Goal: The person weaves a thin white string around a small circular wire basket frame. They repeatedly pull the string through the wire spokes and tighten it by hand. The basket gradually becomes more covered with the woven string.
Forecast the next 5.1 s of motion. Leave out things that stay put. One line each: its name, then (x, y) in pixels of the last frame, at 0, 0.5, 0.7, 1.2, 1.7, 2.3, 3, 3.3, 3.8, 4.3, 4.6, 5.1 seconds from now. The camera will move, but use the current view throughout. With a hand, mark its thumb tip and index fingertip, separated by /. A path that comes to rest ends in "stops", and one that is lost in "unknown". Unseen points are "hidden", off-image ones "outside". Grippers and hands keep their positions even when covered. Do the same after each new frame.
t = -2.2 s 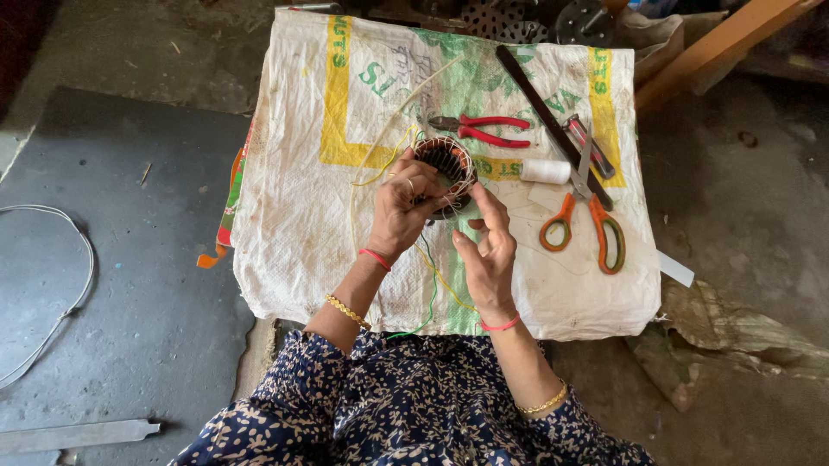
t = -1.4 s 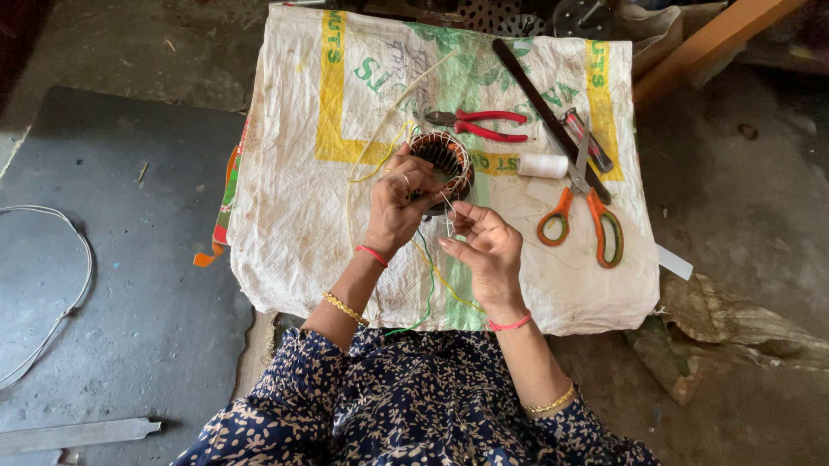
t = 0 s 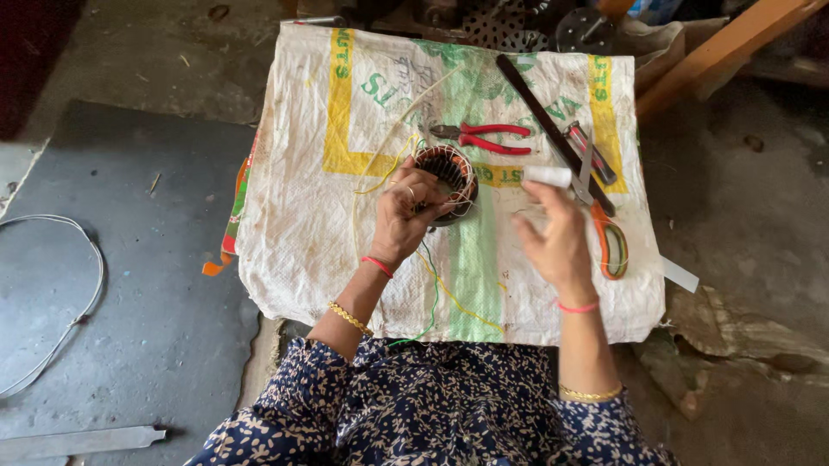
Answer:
thin white string: (464, 201) (475, 192) (470, 192) (473, 211) (460, 202) (461, 204) (465, 201) (464, 198) (465, 194) (462, 195) (455, 200) (518, 208)
right hand: (512, 216)/(525, 184) (497, 192)/(486, 199) (504, 168)/(487, 183) (491, 177)/(478, 188) (462, 201)/(467, 207) (458, 210)/(469, 226) (474, 202)/(486, 207) (474, 195)/(487, 197) (470, 189)/(485, 188) (476, 191)/(487, 194) (459, 205)/(466, 214) (542, 237)/(553, 263)

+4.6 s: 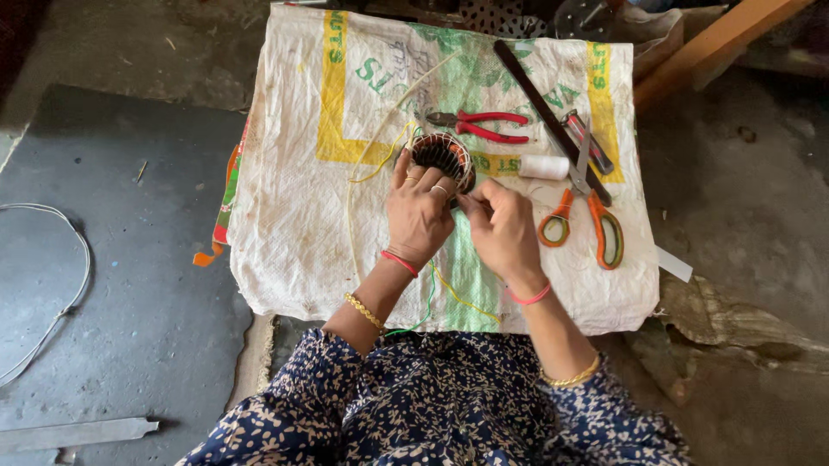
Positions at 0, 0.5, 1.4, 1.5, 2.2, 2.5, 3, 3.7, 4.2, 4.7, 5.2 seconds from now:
thin white string: (460, 194) (523, 202) (509, 207) (498, 223) (489, 222) (481, 227) (471, 221) (459, 202) (455, 200) (451, 195) (561, 182)
right hand: (464, 199)/(472, 208) (547, 231)/(558, 258) (523, 222)/(529, 223) (525, 234)/(528, 235) (500, 228)/(509, 233) (489, 236)/(498, 241) (479, 235)/(486, 238) (468, 204)/(465, 169) (463, 203)/(444, 185) (457, 197)/(447, 182) (664, 180)/(684, 151)

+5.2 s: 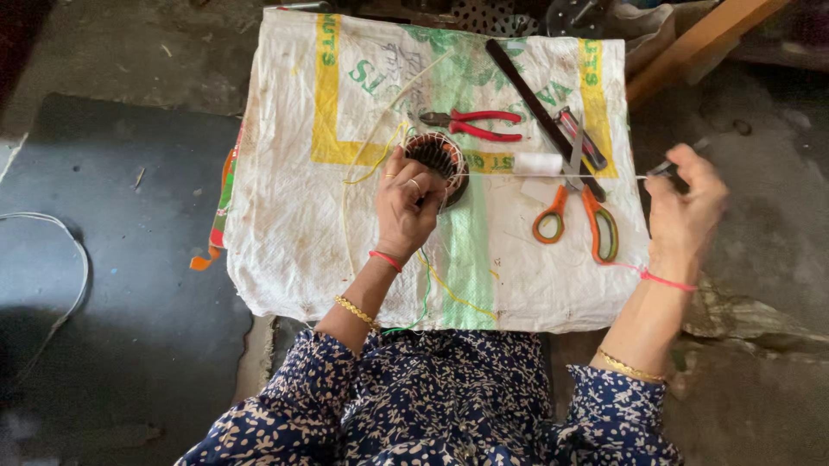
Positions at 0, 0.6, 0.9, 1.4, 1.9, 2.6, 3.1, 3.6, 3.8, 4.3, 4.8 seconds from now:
thin white string: (551, 176) (459, 199) (474, 191) (455, 222) (456, 215) (475, 213) (563, 216) (623, 240) (512, 228) (457, 205) (540, 226)
right hand: (652, 171)/(671, 142) (472, 210)/(481, 182) (481, 209)/(493, 180) (456, 227)/(464, 194) (484, 227)/(466, 204) (487, 212)/(471, 204) (687, 234)/(654, 214) unknown

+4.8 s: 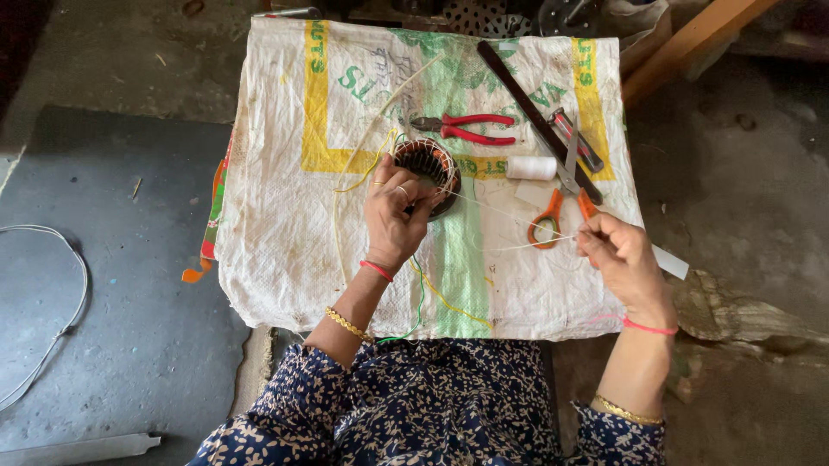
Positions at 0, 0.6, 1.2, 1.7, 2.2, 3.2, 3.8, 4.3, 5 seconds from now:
round black wire basket frame with copper windings: (424, 179) (425, 176) (422, 178) (419, 178) (428, 174) (429, 179) (426, 188) (438, 188) (442, 183)
thin white string: (531, 230) (454, 206) (452, 196) (445, 198) (459, 200) (457, 211) (456, 218) (443, 222) (441, 224)
left hand: (436, 196)/(432, 194) (434, 195)/(431, 191) (440, 196)/(433, 192) (435, 195)/(432, 191) (441, 196)/(437, 189) (433, 193)/(423, 176) (406, 169)/(396, 161) (436, 169)/(437, 146) (434, 211)/(437, 208)
right hand: (579, 237)/(580, 239) (442, 210)/(459, 193) (469, 147)/(463, 169) (443, 169)/(445, 189) (494, 185)/(482, 200) (496, 183)/(487, 194) (493, 187)/(484, 199) (489, 209)/(479, 220) (489, 212)/(477, 221)

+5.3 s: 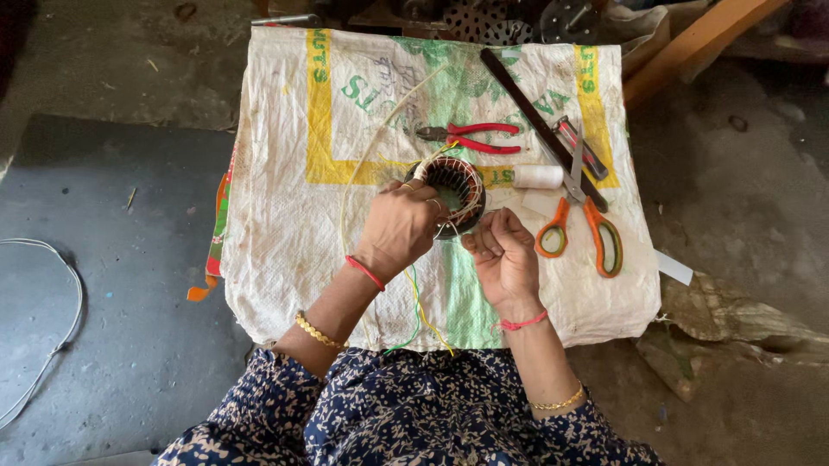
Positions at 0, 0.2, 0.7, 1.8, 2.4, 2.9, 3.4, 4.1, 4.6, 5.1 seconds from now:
thin white string: (455, 229) (458, 228) (425, 232) (431, 237) (442, 262) (462, 213) (469, 221) (462, 235) (460, 234) (445, 217)
left hand: (434, 218)/(444, 220) (433, 216)/(444, 215) (435, 218)/(436, 209) (444, 235)/(439, 209) (429, 214)/(433, 216) (427, 211)/(429, 214) stops
right hand: (499, 217)/(490, 230) (507, 209)/(495, 223) (421, 244)/(419, 245) (433, 243)/(422, 251) (463, 358)/(477, 336) (483, 215)/(478, 200) (507, 216)/(504, 206) (489, 247)/(482, 241) (481, 247)/(474, 237) (456, 220)/(448, 195)

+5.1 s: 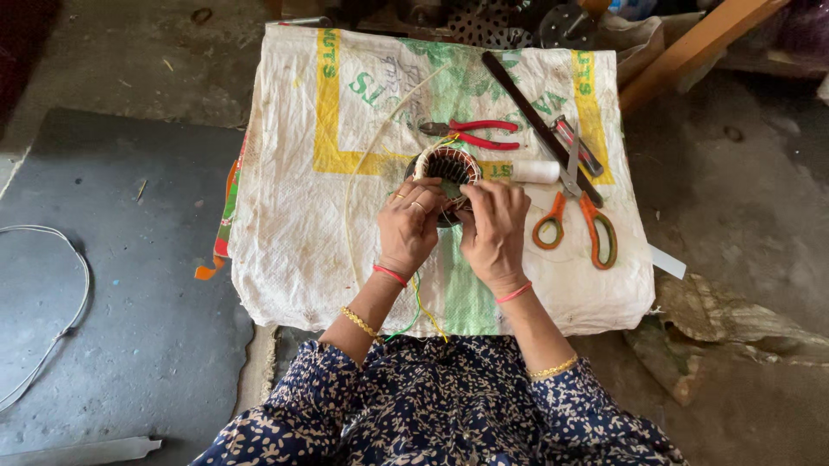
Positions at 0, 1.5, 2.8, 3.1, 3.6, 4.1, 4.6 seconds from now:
thin white string: (455, 211) (509, 172) (454, 222) (455, 233) (511, 230) (625, 280) (458, 215)
right hand: (468, 213)/(461, 188) (588, 177)/(603, 146) (452, 259)/(463, 221) (454, 252)/(460, 230) (577, 248)/(571, 234) (694, 222)/(685, 212) (459, 227)/(468, 231)

